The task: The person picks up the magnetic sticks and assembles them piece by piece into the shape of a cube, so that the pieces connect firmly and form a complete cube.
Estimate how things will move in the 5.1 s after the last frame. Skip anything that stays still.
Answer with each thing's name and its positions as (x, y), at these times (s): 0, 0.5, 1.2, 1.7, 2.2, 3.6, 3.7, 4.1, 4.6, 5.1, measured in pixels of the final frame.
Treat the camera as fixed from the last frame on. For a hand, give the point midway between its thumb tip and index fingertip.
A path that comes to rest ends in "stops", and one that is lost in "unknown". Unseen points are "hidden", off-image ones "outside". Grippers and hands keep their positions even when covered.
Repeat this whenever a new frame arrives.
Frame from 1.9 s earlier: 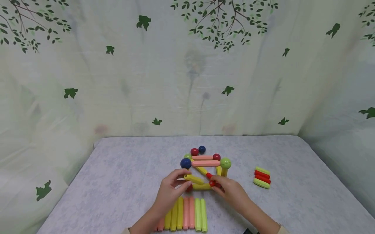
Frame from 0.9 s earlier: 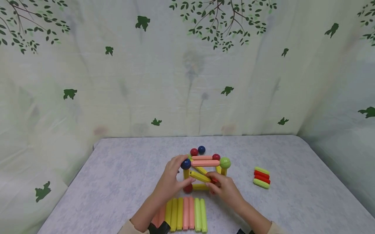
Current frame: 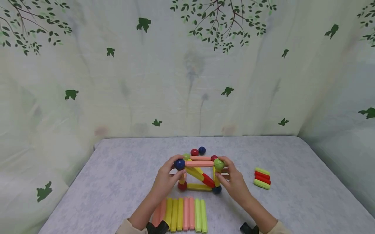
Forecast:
magnetic stick-and-ball cube frame: (199, 173) (182, 170) (191, 165) (193, 165) (197, 165) (193, 166) stops
long yellow magnetic stick: (195, 173) (177, 167) (181, 159) (184, 160) hidden hidden hidden hidden hidden hidden
short red magnetic stick: (209, 182) (188, 180) (186, 174) (187, 174) hidden hidden hidden hidden hidden hidden
long light green magnetic stick: (204, 215) (204, 215) (204, 215) (204, 215) (204, 215) (204, 215) (204, 215) (208, 215) (195, 163) (195, 162)
left hand: (180, 164) (161, 151) (170, 139) (178, 146) (188, 163) (177, 161) (176, 161) (175, 160) (175, 159) (182, 163)
right hand: (211, 166) (189, 166) (185, 168) (199, 161) (209, 176) (200, 195) (198, 209) (204, 212) (191, 164) (202, 153)

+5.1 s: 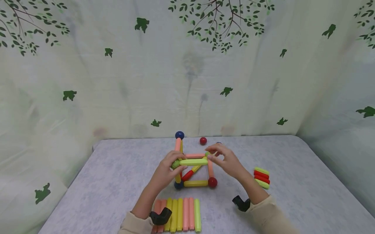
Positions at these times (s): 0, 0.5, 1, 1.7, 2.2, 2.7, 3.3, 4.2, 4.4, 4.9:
dark blue magnetic ball: (219, 146) (219, 146) (220, 144) (213, 160) stops
long light green magnetic stick: (197, 215) (197, 215) (197, 215) (197, 215) (197, 215) (199, 215) (214, 174) stops
left hand: (182, 163) (181, 163) (181, 163) (181, 163) (181, 164) (181, 163) (181, 163) (164, 171) (155, 188) (154, 210)
right hand: (201, 153) (213, 145) (213, 144) (209, 159) (200, 189) (189, 210) (207, 170) (235, 170) (247, 178) (250, 189)

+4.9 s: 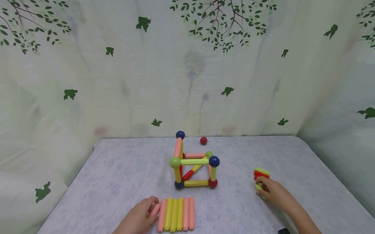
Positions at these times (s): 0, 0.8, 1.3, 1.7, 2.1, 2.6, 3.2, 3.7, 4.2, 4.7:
magnetic stick-and-ball cube frame: (194, 166) (194, 166) (194, 166) (194, 166) (194, 166) (194, 166) (194, 165) (195, 165) (189, 160) (188, 159)
long light green magnetic stick: (195, 162) (195, 162) (195, 162) (195, 162) (195, 162) (195, 162) (195, 162) (196, 161) (184, 155) (179, 152)
dark blue magnetic ball: (214, 161) (214, 161) (214, 161) (214, 161) (214, 161) (214, 161) (214, 161) (215, 159) (201, 162) (191, 162)
long light green magnetic stick: (213, 174) (213, 174) (213, 174) (213, 174) (213, 174) (213, 174) (213, 174) (214, 172) (201, 176) (191, 175)
long pink magnetic stick: (155, 211) (175, 184) (191, 178) (185, 178) (190, 185) (195, 180) (191, 171) (192, 171) (182, 164) (177, 160)
short light green magnetic stick: (259, 188) (209, 182) (204, 180) (204, 180) (204, 182) (207, 181) (204, 177) (206, 178) (193, 177) (185, 174)
left hand: (154, 209) (168, 180) (183, 177) (184, 175) (191, 182) (191, 179) (175, 164) (175, 162) (166, 149) (164, 145)
right hand: (250, 189) (199, 183) (196, 181) (194, 181) (194, 183) (192, 182) (190, 175) (207, 160) (193, 164) (197, 156)

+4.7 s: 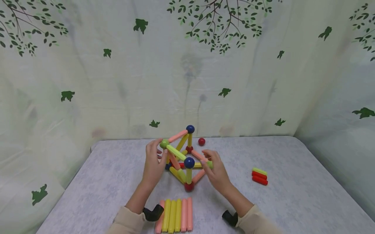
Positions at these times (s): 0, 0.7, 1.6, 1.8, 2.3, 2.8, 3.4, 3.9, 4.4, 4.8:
magnetic stick-and-ball cube frame: (186, 160) (181, 159) (171, 159) stops
long light green magnetic stick: (176, 153) (166, 147) (153, 146) stops
dark blue magnetic ball: (189, 162) (176, 162) (158, 162) stops
long light green magnetic stick: (189, 175) (176, 177) (161, 176) stops
long pink magnetic stick: (189, 215) (189, 215) (189, 215) (192, 219) (182, 164) (176, 158) stops
left hand: (162, 146) (174, 161) (157, 162) (156, 162) (156, 162) (158, 161) (164, 158) stops
right hand: (194, 157) (198, 169) (185, 206) (188, 215) (177, 166) (171, 158) (197, 142) (196, 143) (197, 147) (194, 142)

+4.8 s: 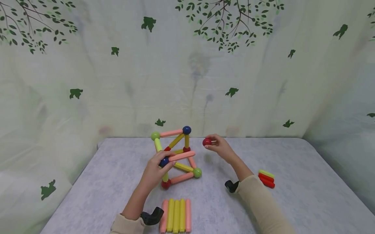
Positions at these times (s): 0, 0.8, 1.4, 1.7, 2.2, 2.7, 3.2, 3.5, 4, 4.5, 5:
magnetic stick-and-ball cube frame: (177, 159) (177, 158) (177, 158) (176, 158) (177, 159) (176, 157) (192, 157) (201, 158) stops
long light green magnetic stick: (158, 146) (159, 146) (158, 145) (158, 145) (158, 145) (158, 146) (174, 144) (185, 144) stops
dark blue magnetic ball: (164, 162) (164, 162) (164, 162) (165, 161) (164, 162) (160, 160) (174, 159) (184, 158) stops
long light green magnetic stick: (165, 177) (165, 177) (165, 177) (165, 177) (165, 178) (163, 175) (175, 174) (185, 173) (186, 170) stops
long pink magnetic stick: (182, 156) (182, 155) (182, 155) (182, 155) (181, 155) (179, 156) (194, 157) (203, 158) stops
red magnetic ball: (207, 142) (200, 151) (200, 151) (200, 151) (199, 151) (198, 153) (212, 157) (223, 160) stops
long pink magnetic stick: (188, 215) (188, 215) (190, 214) (197, 187) (198, 163) (196, 165) (210, 169) (220, 172) stops
long pink magnetic stick: (164, 216) (164, 216) (164, 216) (164, 216) (164, 216) (164, 216) (164, 216) (164, 216) (164, 216) (161, 217) (170, 189)
short red magnetic stick: (268, 183) (268, 183) (268, 183) (268, 183) (268, 183) (268, 183) (268, 183) (268, 183) (268, 183) (263, 184) (230, 183)
left hand: (170, 159) (171, 158) (170, 158) (170, 158) (169, 158) (160, 152) (175, 150) (185, 150) (167, 180) (163, 209) (164, 184)
right hand: (200, 142) (198, 162) (179, 207) (187, 180) (192, 159) (189, 168) (203, 173) (211, 176) (244, 176) (254, 184) (220, 183)

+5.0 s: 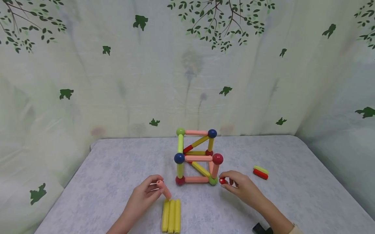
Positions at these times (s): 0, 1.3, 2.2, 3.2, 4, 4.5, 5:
long light green magnetic stick: (180, 144) (180, 144) (180, 144) (180, 144) (180, 144) (182, 142) (188, 136)
dark blue magnetic ball: (179, 158) (179, 158) (179, 158) (178, 158) (178, 158) (178, 157) (177, 146)
long light green magnetic stick: (180, 170) (180, 170) (180, 170) (180, 171) (180, 172) (180, 171) (179, 162)
long pink magnetic stick: (199, 158) (199, 158) (199, 158) (199, 158) (199, 158) (197, 158) (191, 155)
red magnetic ball: (218, 159) (218, 159) (218, 159) (218, 159) (218, 159) (216, 160) (206, 165)
long pink magnetic stick: (215, 171) (215, 171) (215, 171) (215, 171) (215, 171) (214, 172) (205, 177)
long pink magnetic stick: (164, 189) (195, 178) (194, 173) (193, 169) (193, 168) (192, 167) (188, 163)
short red magnetic stick: (224, 181) (208, 179) (207, 177) (204, 174) (207, 175) (206, 177) (198, 177)
left hand: (159, 184) (187, 177) (179, 168) (177, 160) (178, 159) (178, 158) (176, 148)
right hand: (215, 182) (198, 181) (193, 177) (191, 173) (210, 166) (208, 162) (200, 167)

